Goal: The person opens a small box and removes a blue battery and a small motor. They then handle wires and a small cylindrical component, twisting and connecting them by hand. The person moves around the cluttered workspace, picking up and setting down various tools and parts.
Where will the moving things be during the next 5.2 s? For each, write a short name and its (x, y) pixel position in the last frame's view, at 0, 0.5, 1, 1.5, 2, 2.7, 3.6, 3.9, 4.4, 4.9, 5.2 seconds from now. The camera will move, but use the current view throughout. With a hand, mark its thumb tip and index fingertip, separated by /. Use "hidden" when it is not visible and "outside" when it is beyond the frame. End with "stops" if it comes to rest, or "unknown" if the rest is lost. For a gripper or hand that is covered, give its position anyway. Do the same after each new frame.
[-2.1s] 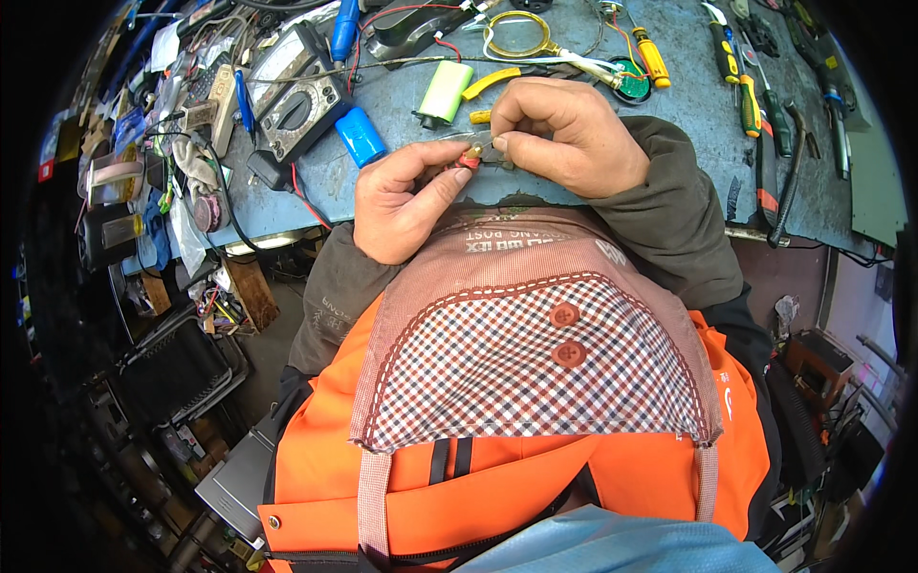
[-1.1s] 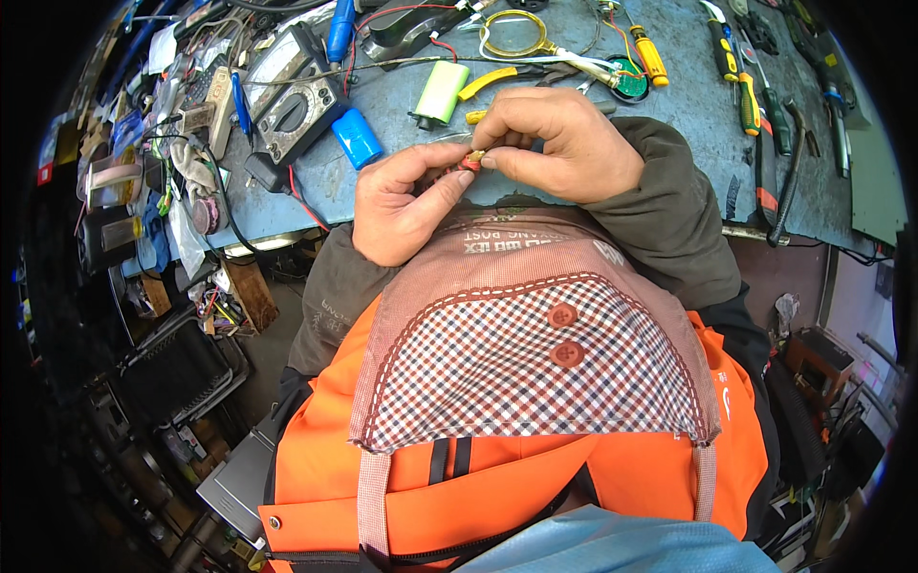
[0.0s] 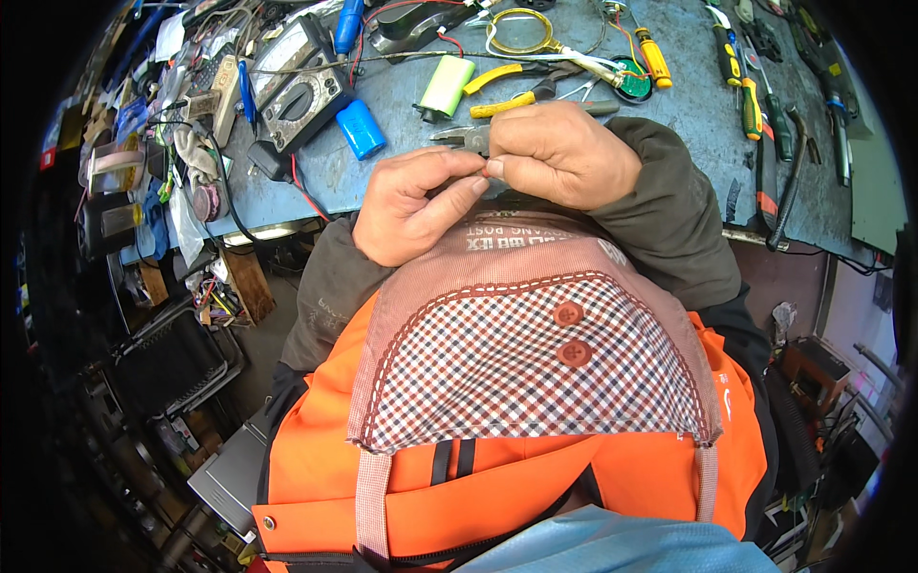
red test lead with clip: (482, 169) (480, 165) (479, 160) (479, 159) (462, 174) hidden hidden (481, 186) (479, 151) (506, 159) (507, 166)
small yellow component: hidden (492, 160) (493, 157) (484, 164) (476, 171) hidden hidden (490, 181) (488, 144) (518, 156) (518, 161)
left hand: (475, 185)/(484, 169) (473, 182)/(479, 166) (467, 175)/(478, 162) (475, 177)/(478, 158) (455, 187)/(461, 190) (452, 197)/(465, 199) (463, 172)/(468, 156) (480, 195)/(492, 200) (482, 171)/(484, 158) (509, 179)/(509, 166) (508, 184)/(506, 171)
right hand: (497, 172)/(512, 160) (506, 167)/(508, 155) (502, 165)/(497, 149) (504, 165)/(502, 155) (487, 187)/(494, 169) (467, 204)/(483, 182) (481, 161)/(496, 154) (501, 191)/(504, 177) (547, 125)/(538, 104) (539, 152)/(538, 137) (540, 162)/(542, 149)

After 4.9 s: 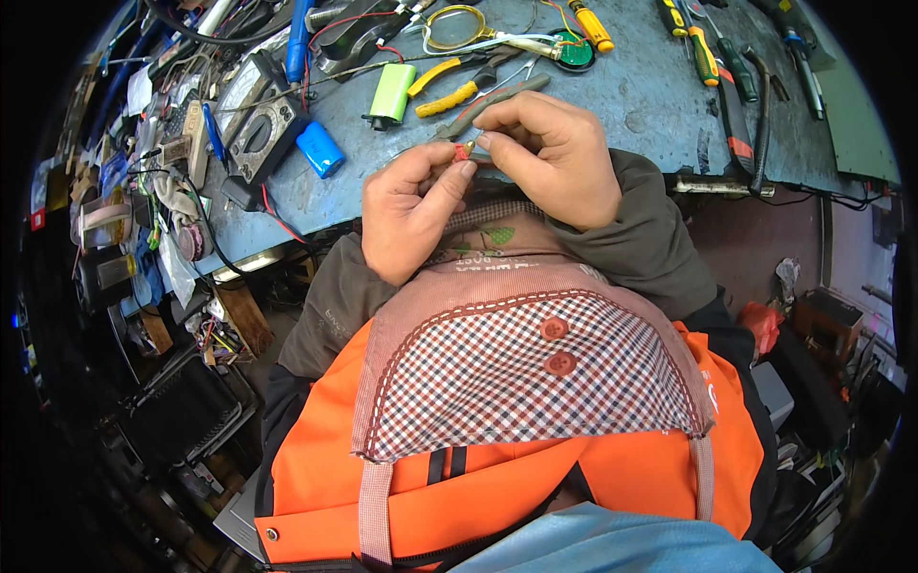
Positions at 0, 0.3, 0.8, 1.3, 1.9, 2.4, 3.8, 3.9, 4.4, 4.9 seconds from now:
red test lead with clip: (460, 152) (464, 159) (465, 161) (450, 152) (434, 143) (435, 151) (496, 170) (499, 172) (469, 180) (440, 190)
small yellow component: (470, 146) (471, 151) (475, 155) (458, 142) (437, 136) (443, 147) (505, 166) (508, 168) hidden hidden
left hand: (466, 171)/(466, 159) (467, 177)/(464, 164) (468, 179)/(463, 167) (460, 170)/(458, 157) (432, 158)/(449, 147) (434, 163)/(448, 157) (493, 189)/(494, 172) (495, 192)/(495, 173) (463, 208)/(463, 189) (442, 211)/(441, 189)
right hand: (488, 138)/(485, 123) (491, 147)/(491, 133) (491, 153)/(495, 142) (497, 143)/(496, 133) (543, 92)/(537, 89) (656, 99)/(656, 103) (682, 252)/(682, 248) (670, 235)/(669, 229) (468, 190)/(475, 183) (448, 184)/(460, 176)

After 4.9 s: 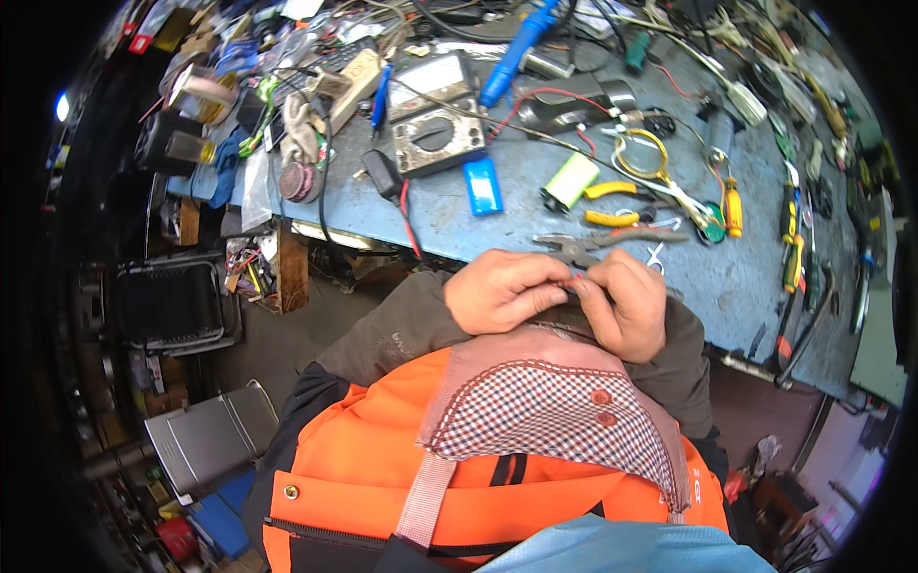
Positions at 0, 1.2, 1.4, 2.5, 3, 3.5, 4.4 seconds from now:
red test lead with clip: (567, 284) (586, 319) (604, 311) (706, 256) stops
small yellow component: hidden hidden (592, 339) (712, 261) stops
left hand: (560, 302)/(567, 283) (575, 336)/(572, 329) (581, 346)/(572, 349) (701, 269)/(693, 257) (701, 263)/(692, 252) stops
right hand: (578, 285)/(591, 285) (584, 331)/(602, 331) (583, 347)/(602, 342) (714, 261)/(707, 264) (713, 259)/(709, 256) stops

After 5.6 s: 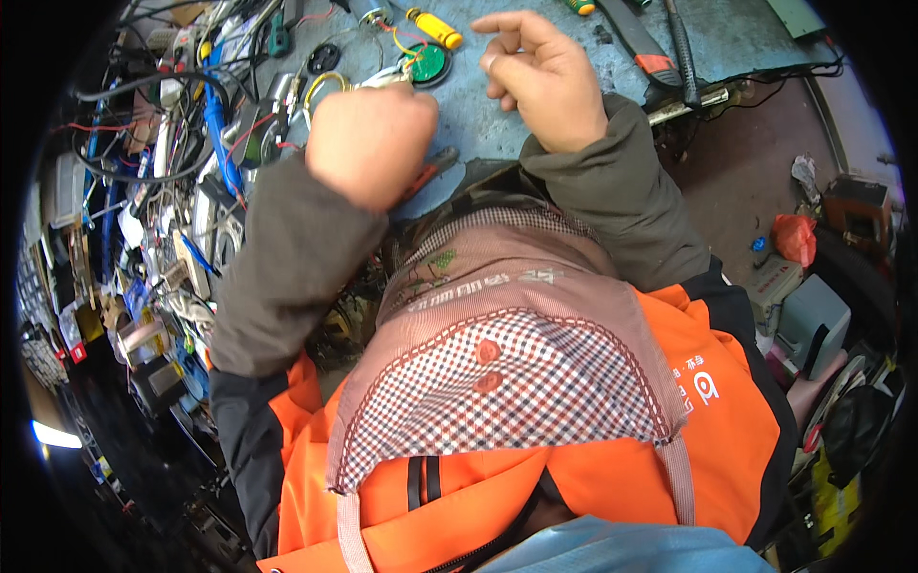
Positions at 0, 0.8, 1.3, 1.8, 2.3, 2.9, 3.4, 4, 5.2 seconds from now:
red test lead with clip: hidden (438, 105) (344, 77) (423, 24) outside (461, 6) stops
small yellow component: hidden (449, 98) (496, 56) (511, 10) (543, 15) (590, 28) stops
left hand: (420, 115)/(410, 113) (436, 115)/(434, 108) (343, 116)/(366, 103) (338, 59)/(355, 43) outside (440, 245)/(462, 215) (438, 238)/(463, 216) (437, 244)/(445, 226) (444, 242)/(456, 223)
right hand: (484, 60)/(471, 46) (464, 95)/(451, 84) (501, 55)/(496, 47) (507, 10)/(508, 0) (507, 3)/outside (575, 80)/(572, 67) (570, 64)/(569, 44) (646, 183)/(636, 157) (698, 484)/(710, 486)

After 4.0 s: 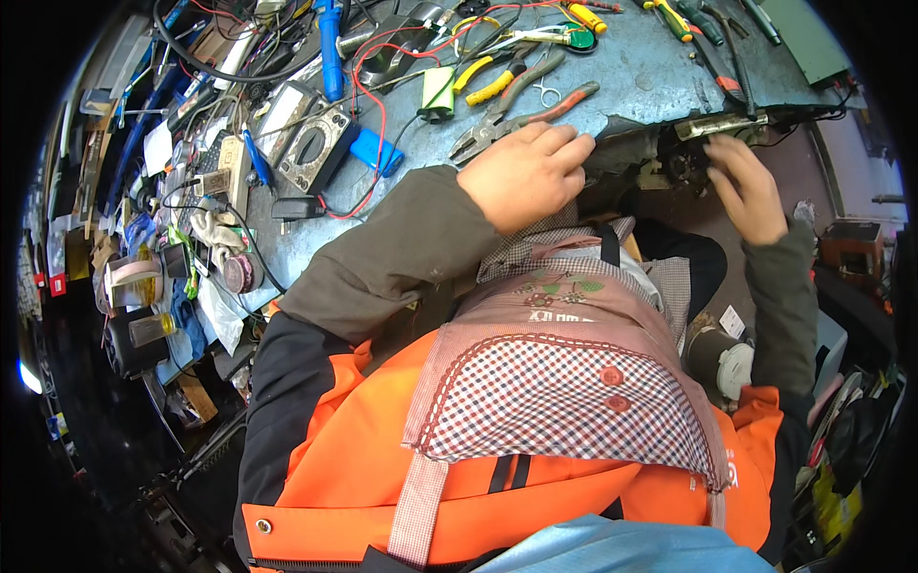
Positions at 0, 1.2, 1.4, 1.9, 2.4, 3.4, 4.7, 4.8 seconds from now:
left hand: (557, 190)/(567, 175) (564, 189)/(573, 177) (530, 191)/(544, 180) (479, 221)/(496, 210) (491, 227)/(518, 206) (488, 230)/(498, 218) (505, 235)/(517, 220) (509, 231)/(522, 217)
right hand: (719, 171)/(713, 149) (739, 477)/(751, 477) (734, 474)/(747, 472) (716, 487)/(721, 488) (708, 479)/(711, 479) (766, 413)/(768, 410) (717, 460)/(727, 452) (727, 457)/(736, 451)

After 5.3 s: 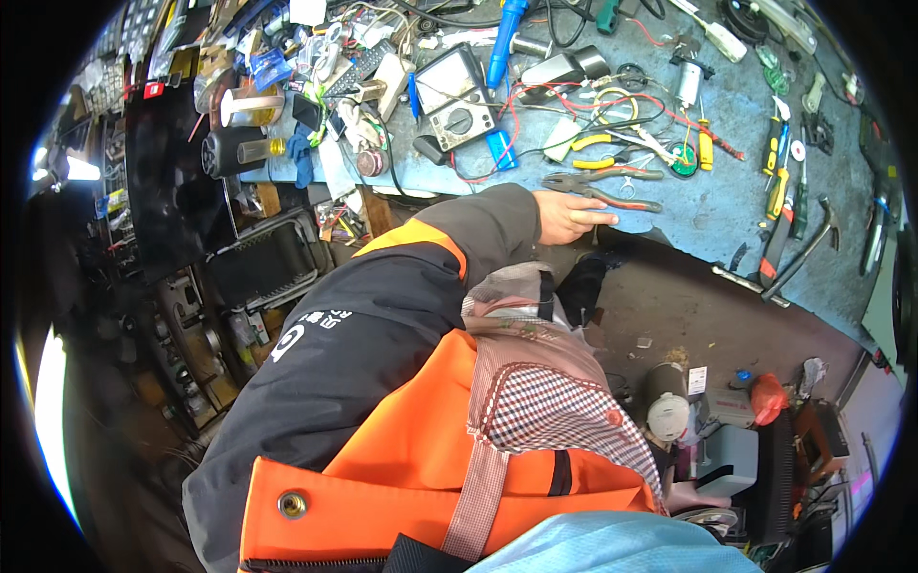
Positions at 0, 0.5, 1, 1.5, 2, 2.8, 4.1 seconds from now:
left hand: (568, 229)/(580, 222) (587, 233)/(592, 228) (402, 232)/(407, 228) (287, 158)/(279, 165) (287, 160)/(276, 167) (296, 159)/(283, 167) (296, 157)/(285, 164)
right hand: (649, 460)/(656, 462) (674, 406)/(682, 403) (425, 192)/(423, 177) (445, 194)/(442, 185) (454, 199)/(450, 188) (468, 203)/(466, 188) (217, 203)/(210, 198)

